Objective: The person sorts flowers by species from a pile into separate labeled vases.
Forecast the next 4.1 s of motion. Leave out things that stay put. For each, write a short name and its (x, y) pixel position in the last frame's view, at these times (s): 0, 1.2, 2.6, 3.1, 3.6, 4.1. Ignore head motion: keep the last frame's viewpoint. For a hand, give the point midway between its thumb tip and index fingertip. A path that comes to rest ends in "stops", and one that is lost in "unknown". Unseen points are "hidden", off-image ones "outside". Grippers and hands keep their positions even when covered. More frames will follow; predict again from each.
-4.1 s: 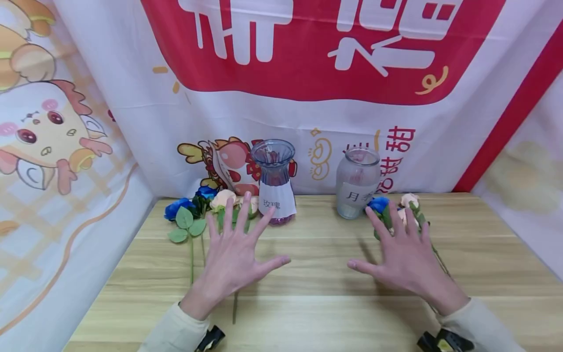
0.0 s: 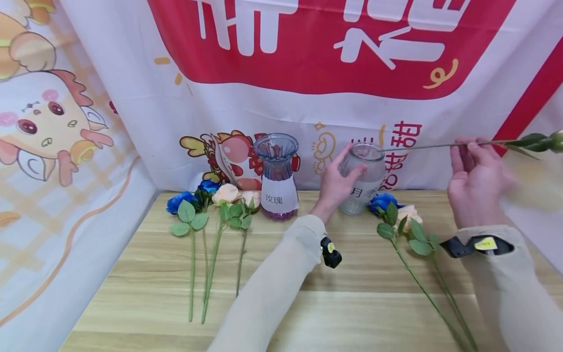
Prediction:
pale pink rose: (510, 144) (452, 124) (399, 130) stops
right hand: (468, 141) (406, 134) (394, 151) (425, 158) (429, 200) (426, 236)

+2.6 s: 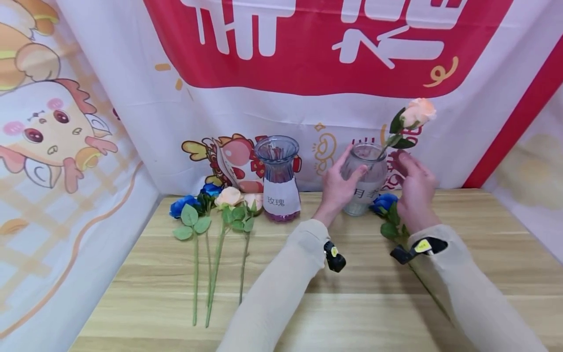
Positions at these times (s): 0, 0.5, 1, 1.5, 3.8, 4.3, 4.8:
large peach rose: (424, 239) (424, 239) (424, 239) (424, 239) hidden hidden (490, 134)
right hand: (395, 151) (427, 157) (432, 199) (430, 236) unknown

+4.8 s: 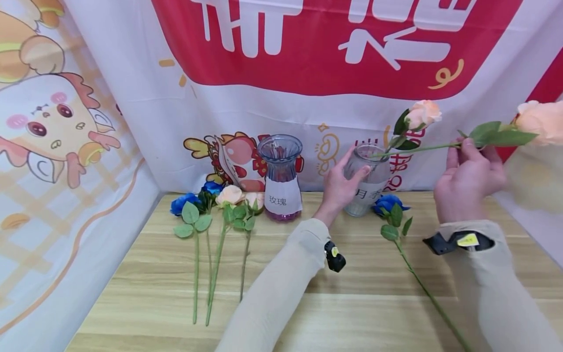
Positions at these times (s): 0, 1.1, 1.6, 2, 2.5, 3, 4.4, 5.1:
large peach rose: (497, 137) (410, 129) (383, 139) stops
left hand: (357, 154) (357, 155) (357, 155) (357, 155) (357, 155) (338, 167) (218, 229) (223, 224)
right hand: (469, 137) (389, 144) (400, 149) (404, 156) (389, 169) (382, 171) (385, 171) (387, 169)

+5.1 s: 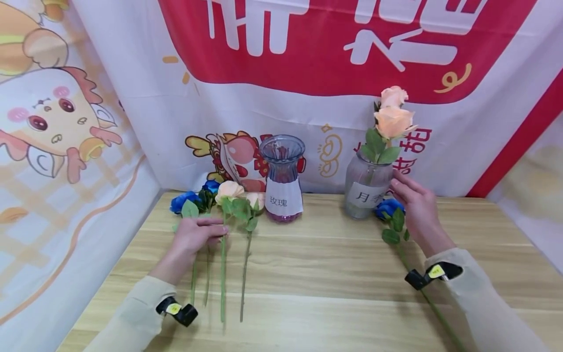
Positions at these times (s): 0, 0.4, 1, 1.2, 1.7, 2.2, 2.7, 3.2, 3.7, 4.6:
large peach rose: (228, 215) (214, 187) (204, 165) (209, 157) (237, 139) (262, 121) (283, 117) (311, 113) (322, 106) (338, 94)
left hand: (222, 223) (221, 204) (230, 173) (237, 161) (267, 141) (292, 131) (308, 131) (327, 131) (335, 125) (342, 117)

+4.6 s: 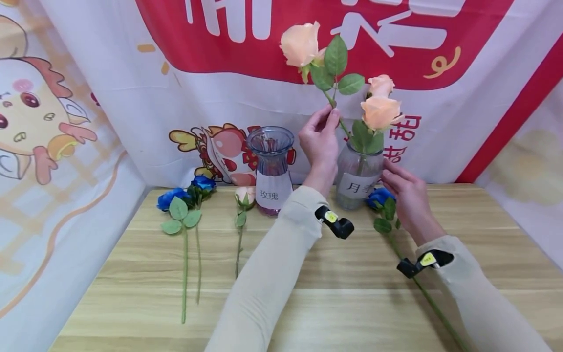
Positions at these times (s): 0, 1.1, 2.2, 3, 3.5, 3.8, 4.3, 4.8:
large peach rose: (326, 82) (347, 106) (355, 105) stops
left hand: (331, 107) (345, 132) (350, 132) (341, 133) (303, 168) (253, 194) (234, 223) (237, 230)

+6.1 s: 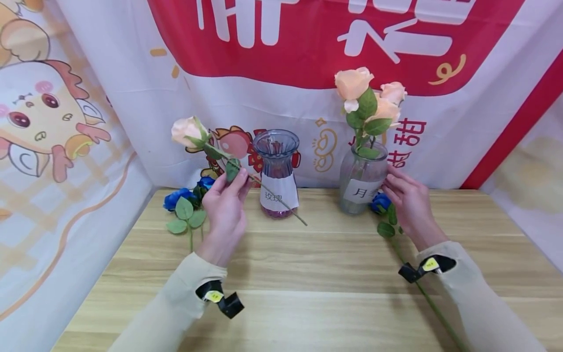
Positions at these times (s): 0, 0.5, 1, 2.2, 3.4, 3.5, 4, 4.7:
pale pink rose: (223, 156) (243, 141) (250, 120) (310, 100) (364, 131) stops
left hand: (238, 166) (262, 147) (275, 135) (325, 115) (353, 156) (346, 159) (269, 131) (264, 137)
right hand: (383, 168) (384, 168) (384, 168) (385, 168) (385, 169) (385, 170) (413, 197) (400, 241)

